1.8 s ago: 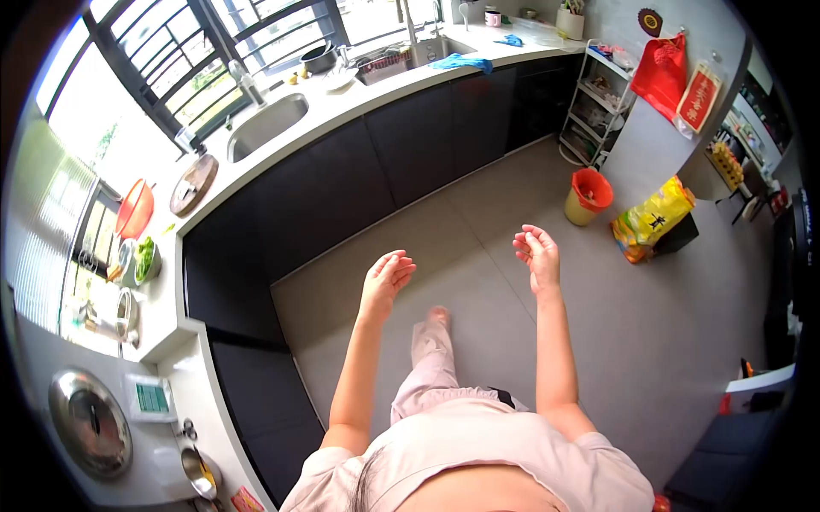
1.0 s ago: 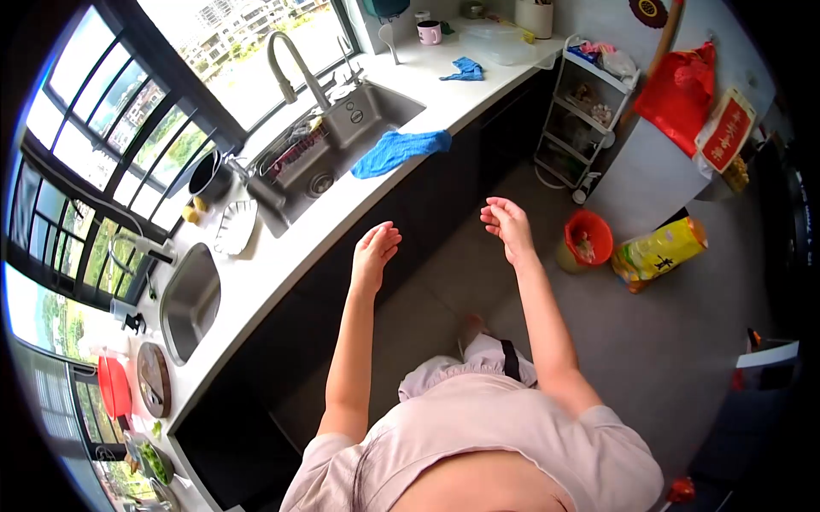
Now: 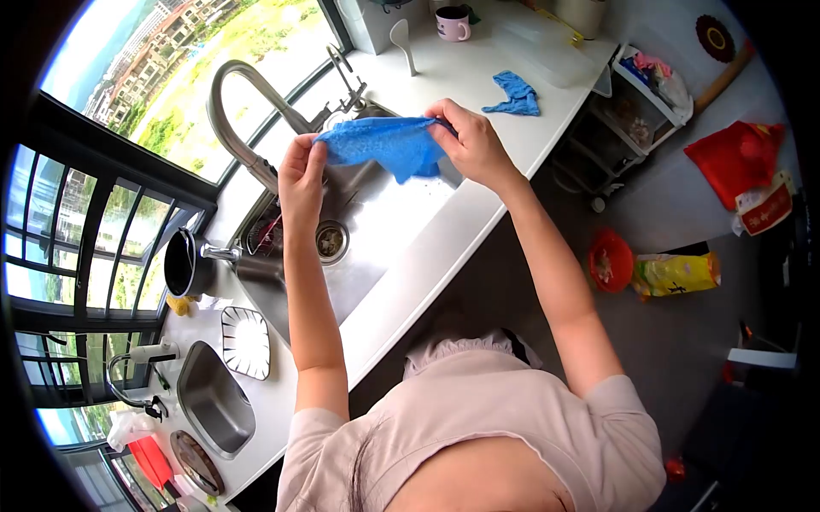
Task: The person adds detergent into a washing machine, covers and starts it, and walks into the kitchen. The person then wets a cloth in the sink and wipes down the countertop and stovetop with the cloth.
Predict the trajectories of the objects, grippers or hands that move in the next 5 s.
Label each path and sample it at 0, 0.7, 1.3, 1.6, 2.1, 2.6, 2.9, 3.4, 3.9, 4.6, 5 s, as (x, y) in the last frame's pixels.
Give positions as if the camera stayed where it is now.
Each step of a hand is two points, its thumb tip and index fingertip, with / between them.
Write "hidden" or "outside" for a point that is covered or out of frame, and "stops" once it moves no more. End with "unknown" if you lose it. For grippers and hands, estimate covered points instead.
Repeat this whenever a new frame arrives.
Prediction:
blue cleaning cloth: (384, 143) (407, 167) (703, 319) (709, 422) (702, 472) (704, 485) (695, 507) outside hidden outside outside
left hand: (320, 142)/(327, 141) (357, 168)/(363, 168) (708, 305)/(707, 307) (696, 432)/(700, 434) (710, 458)/(705, 461) (707, 485)/(699, 491) (705, 502)/(697, 510) unknown
right hand: (434, 127)/(435, 119) (445, 156)/(446, 150) (717, 311)/(710, 301) (716, 422)/(715, 417) (710, 474)/(712, 472) (717, 477)/(720, 475) unknown

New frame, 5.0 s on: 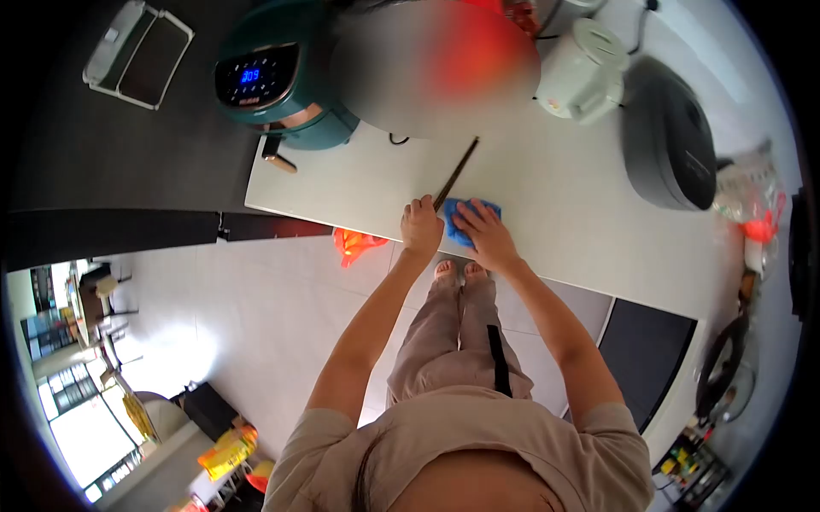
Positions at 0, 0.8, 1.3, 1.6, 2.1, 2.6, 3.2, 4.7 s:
blue cleaning cloth: (470, 219) (310, 178) (357, 197) (476, 134) (531, 143) (546, 241) (665, 257) (684, 292)
pair of dark chopsticks: (456, 173) (307, 256) (325, 239) (383, 190) (408, 162) (472, 166) (485, 170) (477, 182)
left hand: (431, 217)/(427, 199) (331, 300)/(328, 291) (353, 284)/(349, 274) (391, 240)/(385, 228) (406, 211)/(395, 192) (454, 209)/(451, 189) (470, 213)/(466, 196) (624, 240)/(626, 222)
right hand: (467, 243)/(457, 216) (303, 200)/(295, 178) (364, 221)/(345, 208) (475, 154)/(465, 130) (515, 158)/(522, 134) (535, 263)/(539, 232) (653, 257)/(668, 250) (673, 292)/(687, 286)

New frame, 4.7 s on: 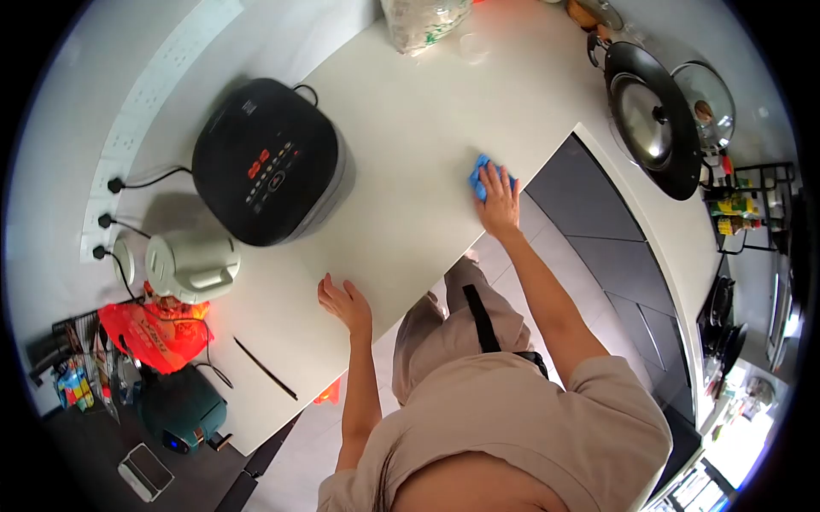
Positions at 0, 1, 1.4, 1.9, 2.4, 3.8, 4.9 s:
blue cleaning cloth: (489, 178) (515, 60) (469, 66) (427, 61) (367, 57) (517, 88) (429, 166)
small clear plastic cup: (474, 49) (473, 24) (505, 34) stops
left hand: (346, 284)/(327, 275) (490, 44)/(464, 20) (512, 51)/(494, 24) (448, 96)/(432, 83) (401, 159)/(383, 153) (423, 197)/(409, 184) (428, 234)/(424, 226)
right hand: (478, 197)/(485, 168) (499, 69)/(508, 53) (458, 79)/(469, 57) (418, 77)/(417, 57) (355, 72)/(357, 52) (524, 82)/(514, 82) (443, 186)/(421, 176)

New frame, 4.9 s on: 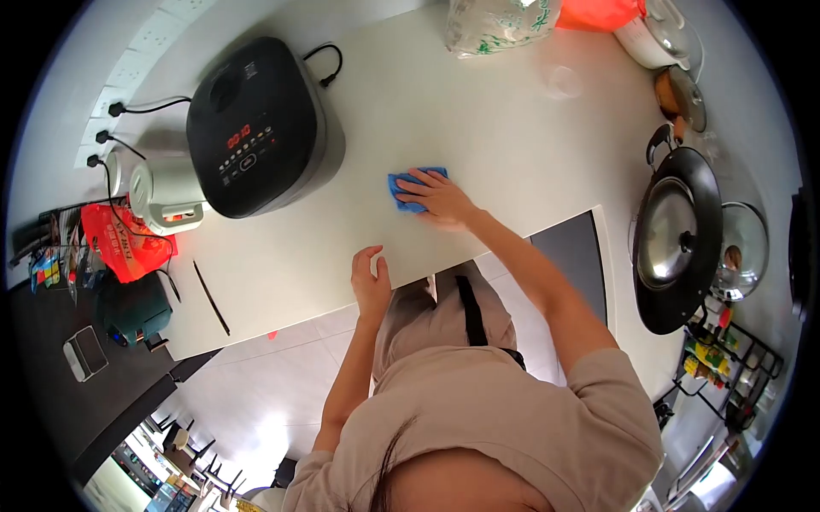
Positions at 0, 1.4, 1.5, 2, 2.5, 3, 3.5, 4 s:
blue cleaning cloth: (415, 188) (516, 192) (519, 189) (447, 253) (321, 318) (464, 426) (535, 483) (562, 470)
left hand: (379, 259)/(378, 250) (382, 325)/(383, 316) (392, 332)/(393, 322) (393, 352)/(393, 344) (341, 377)/(342, 369) (414, 392)/(417, 381) (516, 455)/(518, 450) (570, 468)/(567, 465)
right hand: (419, 214)/(401, 196) (515, 211)/(507, 184) (508, 206)/(510, 181) (436, 270)/(440, 248) (324, 327)/(322, 314) (475, 432)/(468, 421) (536, 488)/(544, 480) (565, 473)/(567, 466)

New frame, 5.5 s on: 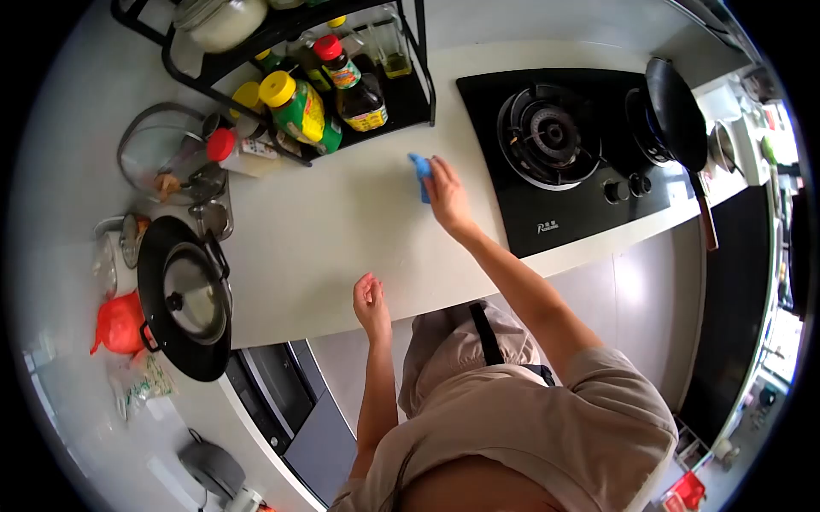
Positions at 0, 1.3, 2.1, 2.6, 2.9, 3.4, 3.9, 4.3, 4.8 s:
blue cleaning cloth: (423, 175) (470, 53) (517, 72) (588, 99) (609, 153) (555, 205) (472, 121) (457, 89) (451, 249)
left hand: (375, 281)/(370, 275) (442, 193)/(437, 191) (449, 195)/(446, 191) (468, 188)/(463, 184) (463, 200)/(460, 196) (465, 221)/(464, 216) (442, 244)/(443, 239) (423, 261)/(423, 257) (426, 269)/(428, 262)
right hand: (429, 178)/(430, 162) (468, 69)/(462, 55) (533, 76)/(526, 87) (597, 110)/(583, 104) (615, 167)/(600, 161) (562, 226)/(545, 216) (458, 128)/(455, 112) (442, 106)/(431, 89) (444, 281)/(428, 269)

